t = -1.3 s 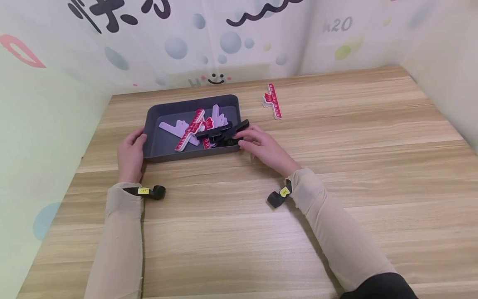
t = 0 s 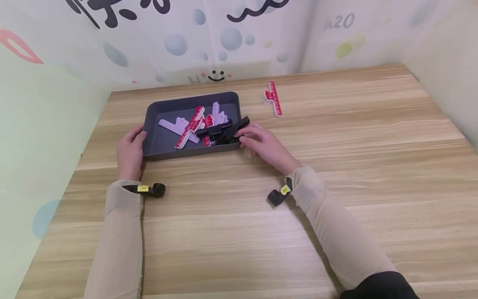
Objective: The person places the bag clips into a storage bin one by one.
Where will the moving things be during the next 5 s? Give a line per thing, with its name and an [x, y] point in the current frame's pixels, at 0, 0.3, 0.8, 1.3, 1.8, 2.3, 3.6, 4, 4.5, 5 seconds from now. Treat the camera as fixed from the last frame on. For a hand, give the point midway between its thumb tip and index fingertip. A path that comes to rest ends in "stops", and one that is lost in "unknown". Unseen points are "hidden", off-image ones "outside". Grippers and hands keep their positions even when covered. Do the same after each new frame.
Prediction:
black bag clip: [235, 130] [234, 130] [235, 130] [234, 130] [232, 129] [222, 133] stops
red and white bag clip: [274, 98] [274, 98] [274, 98] [274, 98] [274, 98] [274, 98] [274, 98] [272, 95] [273, 100] [266, 110]
right hand: [237, 138] [237, 137] [237, 137] [236, 137] [234, 136] [223, 141] [255, 99] [257, 101] [264, 104] [259, 109]

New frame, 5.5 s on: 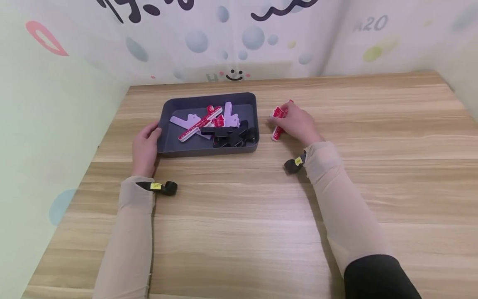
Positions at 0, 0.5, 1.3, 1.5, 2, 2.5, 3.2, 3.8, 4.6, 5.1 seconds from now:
red and white bag clip: [281, 120] [284, 115] [274, 103] [268, 103] [256, 104] [242, 110] [229, 119] [217, 128] stops
right hand: [274, 117] [282, 110] [276, 99] [270, 99] [258, 101] [243, 107] [234, 121] [229, 128] stops

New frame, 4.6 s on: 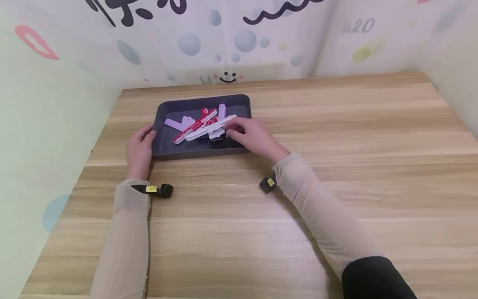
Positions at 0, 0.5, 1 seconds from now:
right hand: [225, 131] [227, 131] [240, 115]

